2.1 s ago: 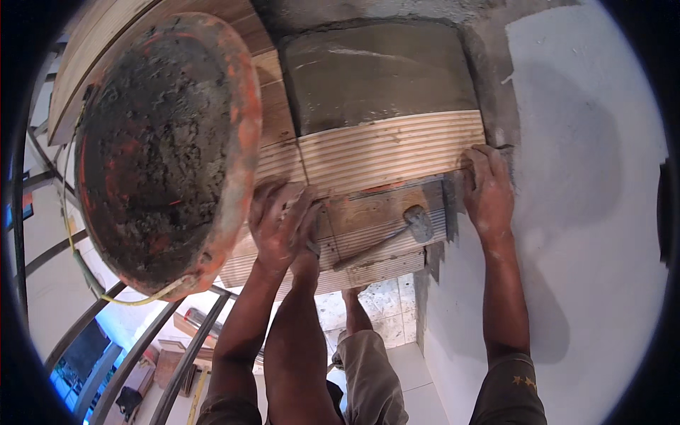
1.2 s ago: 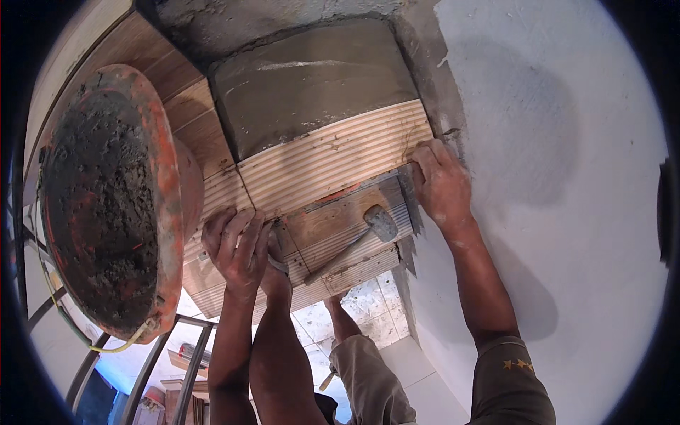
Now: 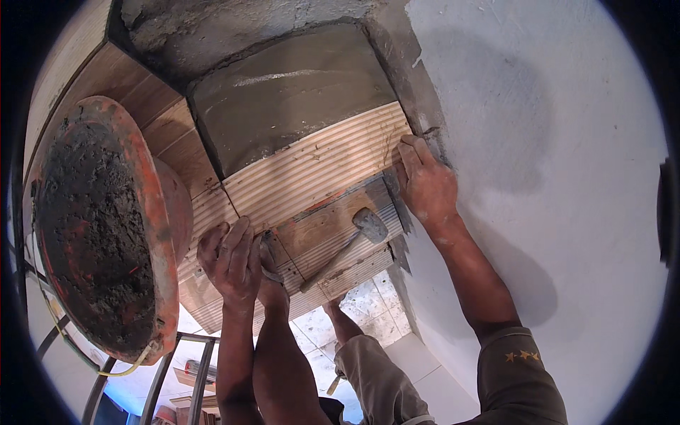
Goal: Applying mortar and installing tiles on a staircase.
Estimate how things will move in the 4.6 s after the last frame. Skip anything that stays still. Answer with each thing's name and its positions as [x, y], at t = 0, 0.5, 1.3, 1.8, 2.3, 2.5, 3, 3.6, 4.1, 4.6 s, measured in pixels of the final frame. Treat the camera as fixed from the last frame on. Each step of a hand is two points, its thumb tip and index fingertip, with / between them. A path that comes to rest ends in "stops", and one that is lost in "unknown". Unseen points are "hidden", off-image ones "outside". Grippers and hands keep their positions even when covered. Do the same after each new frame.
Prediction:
left hand: [255, 237]/[251, 231] [257, 237]/[252, 232] [258, 238]/[255, 229] [258, 239]/[252, 230] [258, 242]/[248, 228] [255, 251]/[243, 237] [247, 246]/[243, 232] [243, 240]/[237, 229] stops
right hand: [400, 163]/[403, 148] [402, 161]/[403, 149] [405, 162]/[401, 144] [401, 162]/[400, 146] [379, 204]/[384, 187] [344, 244]/[348, 237] [365, 205]/[370, 197] [384, 180]/[376, 184] [392, 176]/[407, 159] [382, 174]/[404, 152]

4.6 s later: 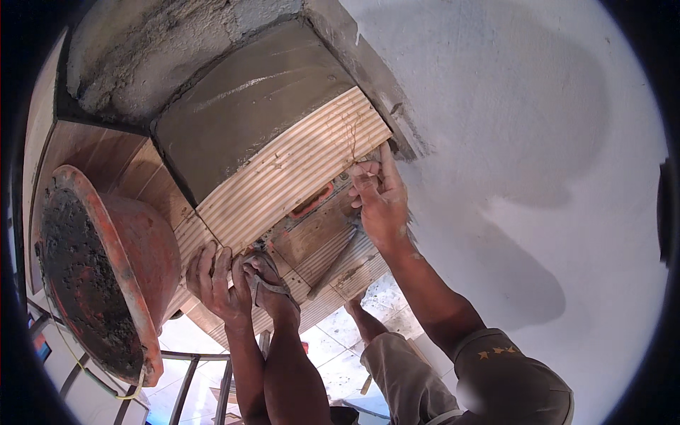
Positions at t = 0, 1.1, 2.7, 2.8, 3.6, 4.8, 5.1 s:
left hand: [233, 259]/[226, 250] [238, 258]/[228, 249] [256, 270]/[236, 258] [255, 272]/[235, 259] [245, 278]/[222, 266] outside/[428, 421] [417, 413]/[426, 393]
right hand: [356, 168]/[381, 139] [359, 187]/[365, 164] [369, 142]/[370, 127] [365, 146]/[365, 128] [390, 296]/[400, 290] [440, 318]/[443, 324] [435, 310]/[434, 305]

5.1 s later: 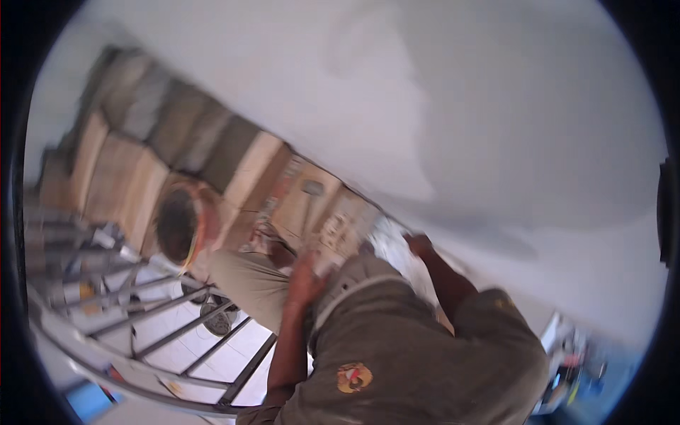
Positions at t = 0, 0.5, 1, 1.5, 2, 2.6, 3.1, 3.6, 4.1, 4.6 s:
red tape measure: hidden hidden hidden hidden [341, 324] [341, 324] [341, 324] [345, 320] [344, 325] [357, 320]
left hand: [329, 270]/[317, 243] [333, 272]/[324, 274] [353, 282]/[342, 266] [325, 279]/[309, 264] [329, 328]/[342, 314] [357, 346]/[366, 337] [356, 324]/[358, 327] [339, 314]/[356, 316] [339, 318]/[349, 325] [352, 314]/[356, 307]
right hand: [402, 238]/[404, 237] [423, 271]/[428, 278] [382, 228]/[386, 231] [403, 247]/[412, 253] [337, 233]/[341, 232] [413, 226]/[398, 223] [386, 265]/[383, 246] [384, 266]/[379, 244] [415, 218]/[406, 215] [377, 273]/[372, 253]

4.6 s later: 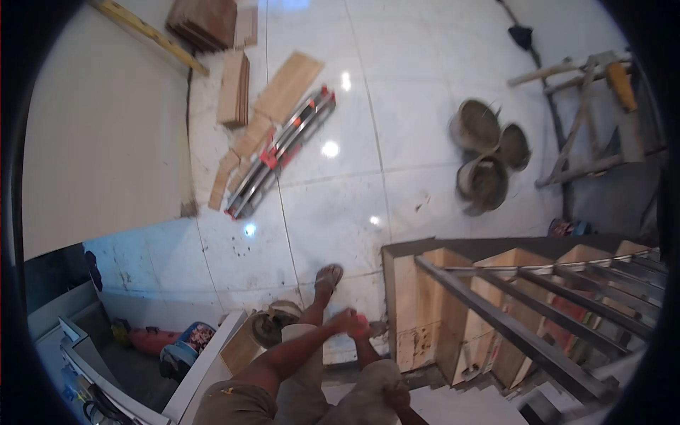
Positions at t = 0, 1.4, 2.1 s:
red tape measure: [360, 321] [508, 383] [492, 358]
left hand: [372, 324]/[368, 319] [519, 378]/[508, 374] [505, 344]/[487, 351]
right hand: [384, 381]/[397, 382] [485, 419]/[486, 415] [548, 338]/[543, 338]

